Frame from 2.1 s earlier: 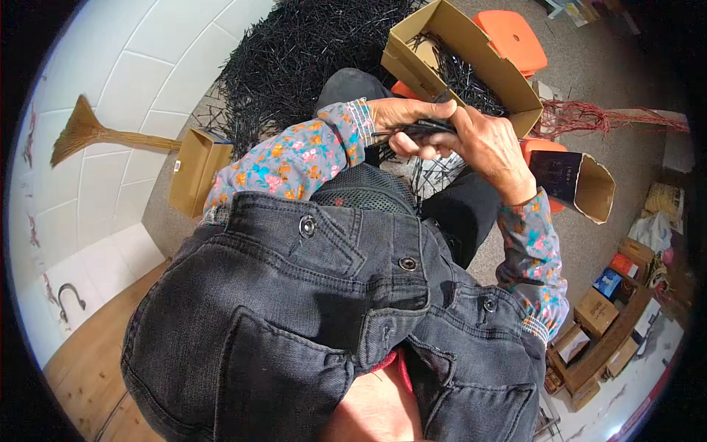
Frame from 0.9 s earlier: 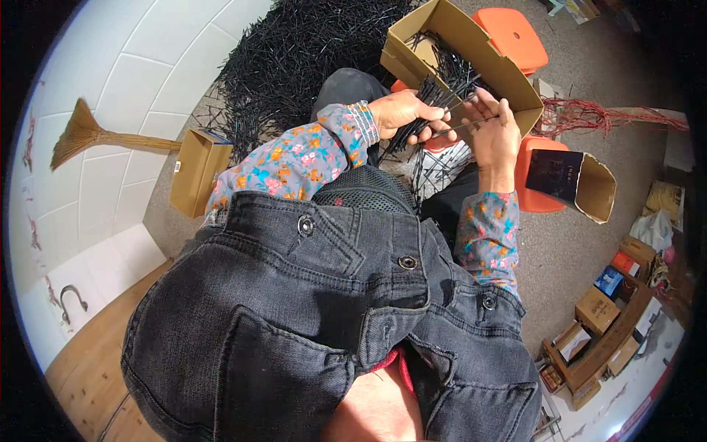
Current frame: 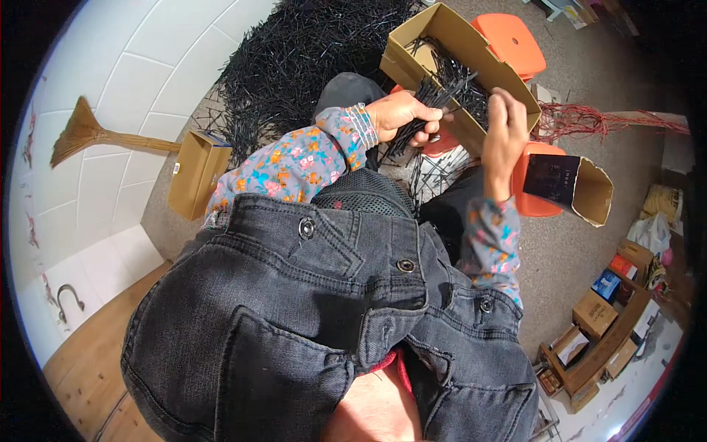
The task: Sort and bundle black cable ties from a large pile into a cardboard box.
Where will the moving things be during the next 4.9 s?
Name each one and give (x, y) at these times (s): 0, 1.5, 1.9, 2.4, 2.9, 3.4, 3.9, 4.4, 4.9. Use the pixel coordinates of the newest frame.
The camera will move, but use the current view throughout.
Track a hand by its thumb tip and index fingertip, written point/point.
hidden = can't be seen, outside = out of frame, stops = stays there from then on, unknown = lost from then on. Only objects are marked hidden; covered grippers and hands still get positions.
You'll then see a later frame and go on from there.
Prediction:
bundle of black cable ties: (415, 116) (425, 122) (410, 87) (419, 104) (432, 125) (604, 206) hidden hidden hidden
left hand: (442, 114)/(448, 123) (443, 118)/(453, 128) (417, 62)/(426, 67) (431, 79)/(439, 83) (446, 113)/(455, 121) (357, 83)/(355, 74) (346, 79)/(343, 74) (352, 80)/(352, 75) (355, 80)/(351, 75)
right hand: (494, 100)/(493, 92) (469, 69)/(429, 69) (475, 123)/(439, 117) (462, 106)/(420, 98) (421, 139)/(414, 145) (604, 218)/(604, 226) (568, 204)/(568, 205) (560, 213)/(551, 211) (607, 161)/(605, 161)

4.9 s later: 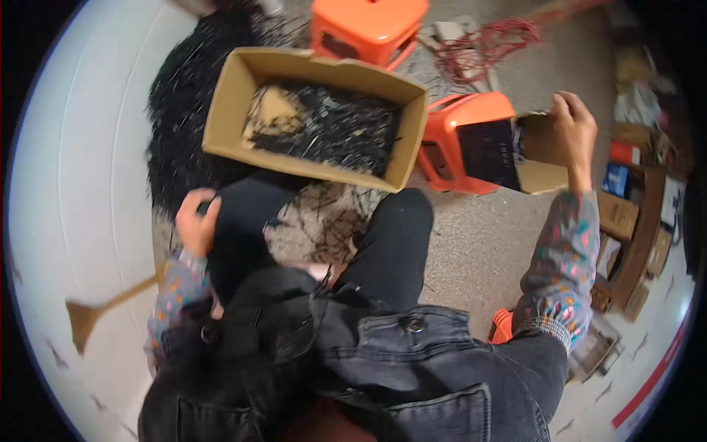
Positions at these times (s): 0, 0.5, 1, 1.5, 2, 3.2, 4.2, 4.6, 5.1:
bundle of black cable ties: hidden hidden (333, 96) (343, 76) (307, 176) (314, 227) (301, 221) (221, 209) (260, 214)
left hand: (216, 202)/(211, 197) (226, 200)/(220, 195) (230, 199)/(223, 196) (231, 196)/(225, 193) (270, 159)/(294, 141) (276, 195)/(281, 200) (277, 196)/(297, 198) (189, 179)/(211, 173) (280, 207)/(292, 207)
right hand: (556, 97)/(555, 95) (323, 123)/(336, 112) (327, 111)/(349, 99) (333, 79)/(335, 93) (300, 173)/(296, 175) (320, 225)/(316, 227) (313, 222)/(313, 228) (327, 221)/(324, 228) (323, 230)/(320, 241)

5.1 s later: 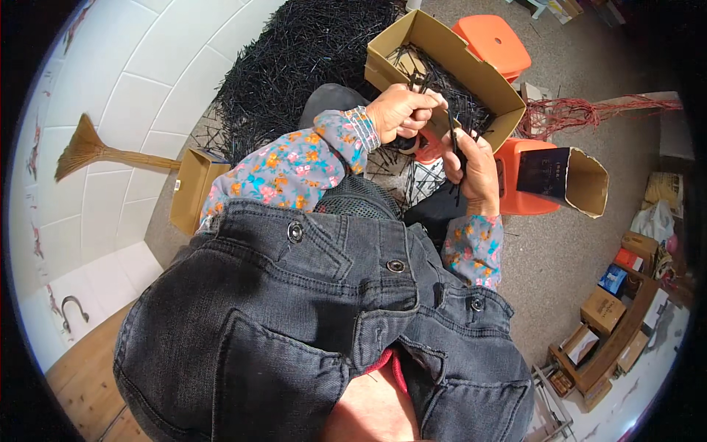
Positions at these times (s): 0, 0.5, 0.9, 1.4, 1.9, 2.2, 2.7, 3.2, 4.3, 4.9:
bundle of black cable ties: (413, 99) (419, 110) (427, 132) (421, 141) (415, 132) (425, 131) (401, 97) (414, 110) (404, 105) (405, 105)
left hand: (437, 101)/(442, 107) (432, 96)/(429, 117) (444, 114)/(425, 143) (445, 139)/(427, 152) (434, 138)/(430, 150) (439, 137)/(436, 151) (427, 95)/(431, 101) (435, 117)/(436, 122) (417, 90)/(418, 117) (432, 111)/(433, 132)
right hand: (459, 132)/(447, 141) (449, 134)/(445, 139) (451, 146)/(456, 140) (471, 149)/(463, 132) (502, 117)/(485, 124) (457, 104)/(441, 114) (444, 136)/(425, 126) (442, 139)/(422, 128) (447, 138)/(439, 146) (454, 136)/(439, 141)

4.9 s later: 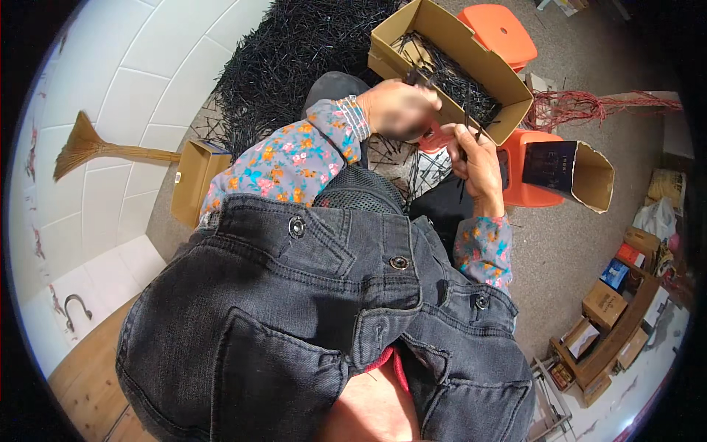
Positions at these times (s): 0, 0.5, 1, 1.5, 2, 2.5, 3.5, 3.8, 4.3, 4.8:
bundle of black cable ties: (411, 94) (389, 83) (413, 98) (398, 87) (416, 121) (410, 119) (412, 123) (408, 121) (403, 97) (352, 69)
left hand: (438, 100)/(439, 122) (409, 54)/(422, 66) (444, 108)/(443, 112) (423, 70)/(418, 87) (439, 128)/(427, 142) (433, 116)/(440, 127) (439, 130)/(441, 140) (436, 126)/(440, 136) (422, 85)/(438, 94) (363, 59)/(370, 65)
right hand: (461, 126)/(446, 131) (451, 131)/(434, 126) (452, 128)/(434, 130) (449, 133)/(435, 137) (466, 125)/(454, 124) (473, 103)/(450, 101) (466, 111)/(469, 117) (488, 119)/(488, 123) (426, 122)/(426, 123) (470, 82)/(470, 82)

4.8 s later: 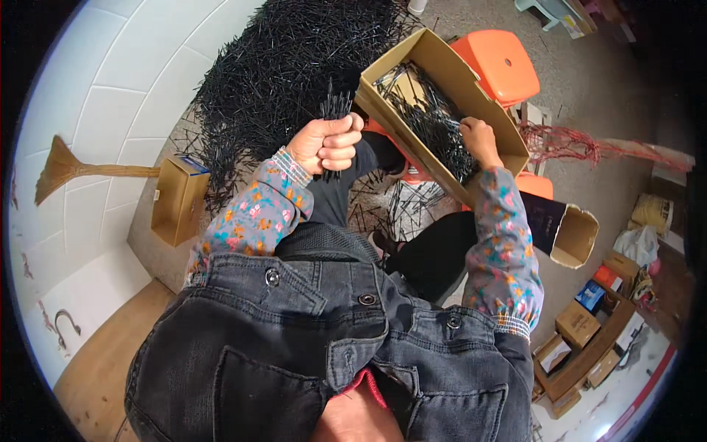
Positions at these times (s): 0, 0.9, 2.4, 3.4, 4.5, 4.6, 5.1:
bundle of black cable ties: (334, 130) (334, 125) (384, 166) (391, 164) (389, 160) (391, 157) (361, 145)
handful of black cable ties: hidden hidden (447, 202) (432, 198) stops
left hand: (348, 117)/(354, 128) (349, 117)/(354, 129) (418, 161)/(428, 166) (430, 173)/(433, 166) (420, 159)/(426, 166) (422, 164)/(430, 167) (393, 118)/(394, 136)
right hand: (464, 124)/(463, 123) (433, 126)/(438, 115) (446, 206)/(435, 198) (440, 200)/(428, 203) (445, 197)/(425, 207) stops

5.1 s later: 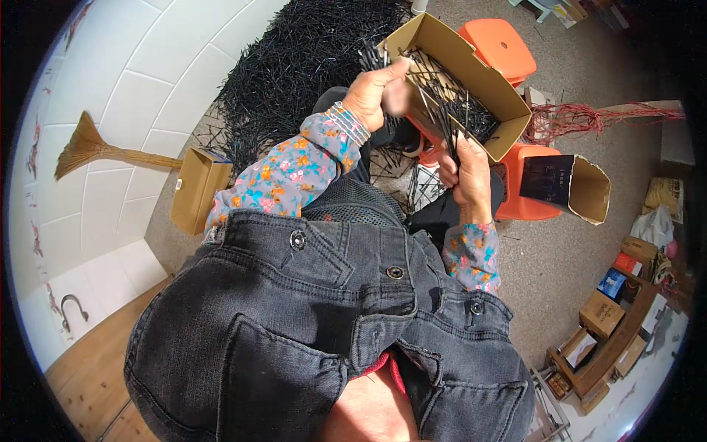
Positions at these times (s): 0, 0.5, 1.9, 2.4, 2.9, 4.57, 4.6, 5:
bundle of black cable ties: (381, 86) (397, 109) (403, 119) (414, 152) (403, 125) (406, 130) (406, 130) (402, 123)
handful of black cable ties: (449, 130) (464, 125) (452, 153) (456, 136) (473, 134) hidden hidden hidden
left hand: (405, 63)/(408, 78) (426, 98)/(420, 107) (425, 98)/(423, 121) (448, 146)/(443, 172) (425, 115)/(434, 118) (430, 139)/(426, 145) (431, 140)/(427, 146) (429, 125)/(431, 137)
right hand: (460, 133)/(444, 146) (469, 130)/(462, 142) (459, 138)/(454, 153) (456, 120)/(449, 138) (471, 134)/(456, 141) (477, 124)/(470, 126) (477, 123)/(471, 125) (498, 125)/(496, 125)

